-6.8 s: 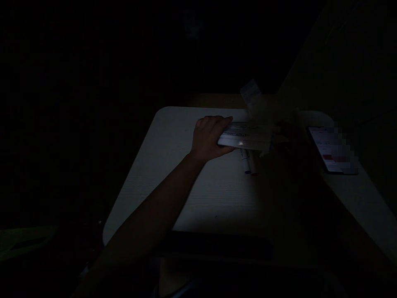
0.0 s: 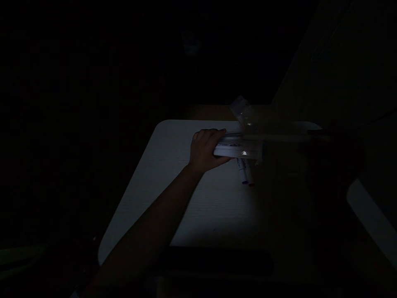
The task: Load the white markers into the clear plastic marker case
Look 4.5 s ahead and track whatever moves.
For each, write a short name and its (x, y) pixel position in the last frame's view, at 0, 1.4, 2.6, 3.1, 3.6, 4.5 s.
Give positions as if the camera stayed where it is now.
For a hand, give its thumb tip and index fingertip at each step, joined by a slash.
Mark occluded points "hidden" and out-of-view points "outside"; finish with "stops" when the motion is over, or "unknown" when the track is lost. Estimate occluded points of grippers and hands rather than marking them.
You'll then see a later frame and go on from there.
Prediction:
white marker: hidden (270, 139) (246, 138) hidden hidden hidden

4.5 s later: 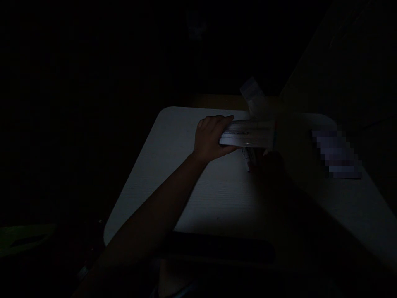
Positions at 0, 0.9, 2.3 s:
right hand: (248, 162)/(253, 152) (274, 152)/(276, 138) unknown

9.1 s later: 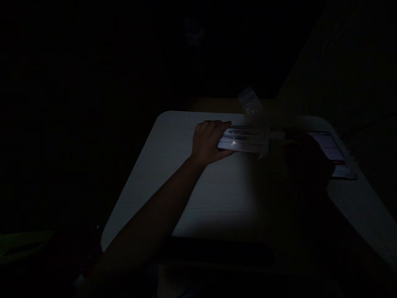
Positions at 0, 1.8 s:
clear plastic marker case: (244, 139) (239, 127)
left hand: (238, 152)/(230, 124) (238, 148)/(225, 117)

